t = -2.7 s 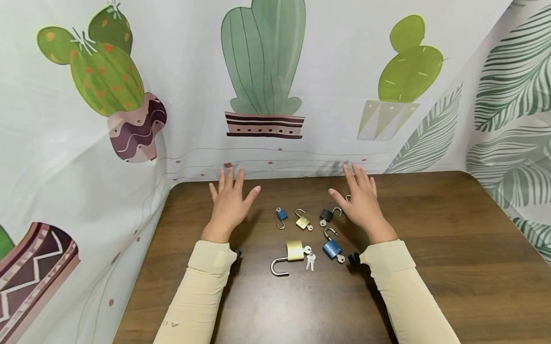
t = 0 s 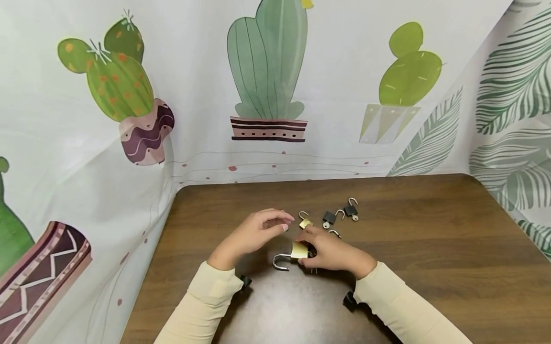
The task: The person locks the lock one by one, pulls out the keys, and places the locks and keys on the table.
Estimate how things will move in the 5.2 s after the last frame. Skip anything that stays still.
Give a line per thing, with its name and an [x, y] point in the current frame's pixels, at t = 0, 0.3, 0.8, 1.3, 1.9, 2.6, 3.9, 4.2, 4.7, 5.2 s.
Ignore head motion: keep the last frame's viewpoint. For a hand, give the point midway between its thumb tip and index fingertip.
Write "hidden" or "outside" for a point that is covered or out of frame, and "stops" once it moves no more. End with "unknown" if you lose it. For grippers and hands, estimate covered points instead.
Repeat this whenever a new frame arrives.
large brass padlock: [299, 251] [301, 244] [305, 235] stops
right hand: [292, 251] [293, 243] [296, 234] [298, 231] [299, 230] [296, 230] stops

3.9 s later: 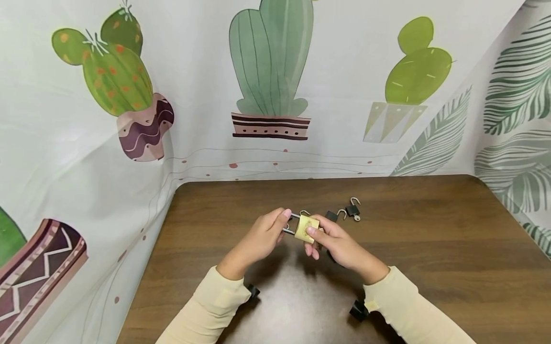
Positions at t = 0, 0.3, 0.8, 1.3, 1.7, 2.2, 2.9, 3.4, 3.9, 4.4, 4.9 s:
large brass padlock: [307, 229] [306, 229] [306, 231] [306, 232] [305, 232] [305, 231] [300, 228] [297, 228] [298, 230] [298, 230] [296, 226]
right hand: [299, 230] [298, 230] [297, 232] [296, 233] [296, 233] [295, 230] [298, 237] stops

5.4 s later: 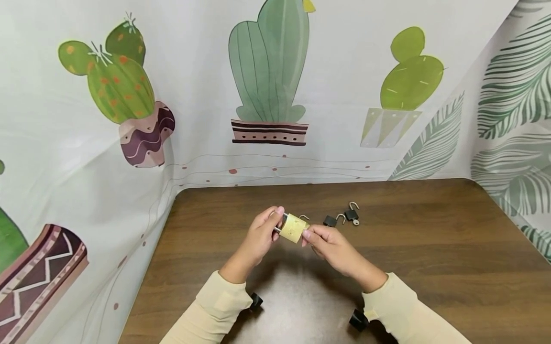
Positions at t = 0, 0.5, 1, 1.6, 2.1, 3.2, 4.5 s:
large brass padlock: [293, 228] [282, 219] [264, 207] [241, 196] [230, 196] [232, 206] [233, 212]
bunch of silver keys: [316, 229] [319, 224] [332, 208] [360, 195] [370, 193] [380, 212] [382, 217]
left hand: [275, 217] [263, 209] [245, 200] [224, 195] [215, 196] [217, 205] [219, 211]
right hand: [299, 239] [305, 223] [320, 204] [351, 193] [364, 196] [374, 212] [377, 215]

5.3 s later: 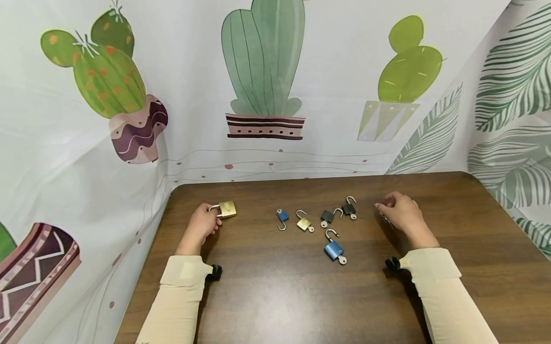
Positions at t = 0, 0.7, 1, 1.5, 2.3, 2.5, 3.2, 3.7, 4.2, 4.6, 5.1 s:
large blue padlock: [333, 249] [333, 249] [333, 249] [333, 249] [333, 250] [333, 250] [333, 250] [333, 249] [333, 247] [333, 242] [330, 237]
left hand: [211, 211] [206, 213] [206, 214] [204, 216] [203, 215] [206, 214] [207, 207] [207, 205] [212, 200] [220, 202] [231, 204]
right hand: [373, 201] [353, 209] [344, 217] [334, 235] [329, 248] [329, 248] [330, 250] [327, 251] [329, 250] [327, 243] [323, 239]

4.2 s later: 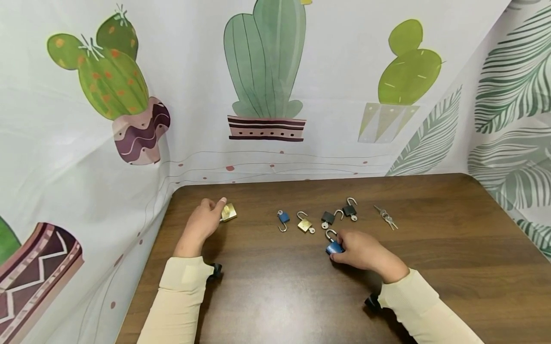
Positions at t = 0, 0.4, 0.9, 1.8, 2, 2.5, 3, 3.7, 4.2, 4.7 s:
large blue padlock: [334, 248] [334, 243] [330, 238] [315, 240] [310, 240] [304, 240] [301, 236] [300, 234] stops
left hand: [214, 201] [222, 203] [232, 205] [269, 210] [278, 213] [292, 222] [284, 229] [284, 224] [286, 221] [284, 218]
right hand: [330, 251] [328, 244] [324, 239] [308, 243] [304, 243] [298, 241] [295, 238] [292, 237] [296, 236] [296, 231]

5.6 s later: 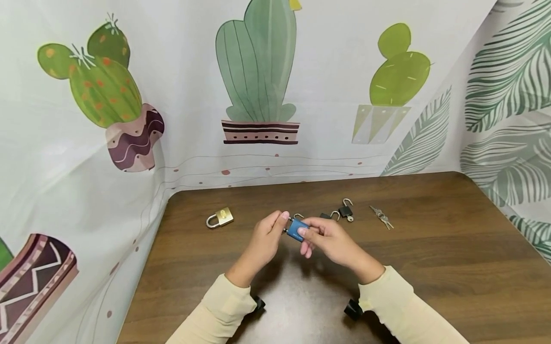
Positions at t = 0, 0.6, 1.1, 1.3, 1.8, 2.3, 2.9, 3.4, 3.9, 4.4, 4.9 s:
large blue padlock: [297, 230] [296, 230] [294, 228] [294, 228] [288, 221] [288, 208] [285, 203] [284, 205] [285, 207] [285, 208] [280, 205]
left hand: [280, 221] [281, 222] [279, 221] [280, 221] [274, 214] [273, 202] [272, 196] [271, 197] [272, 198] [272, 200] [267, 197]
right hand: [291, 232] [291, 231] [289, 231] [288, 230] [284, 218] [287, 204] [284, 199] [283, 202] [283, 204] [285, 206] [289, 205]

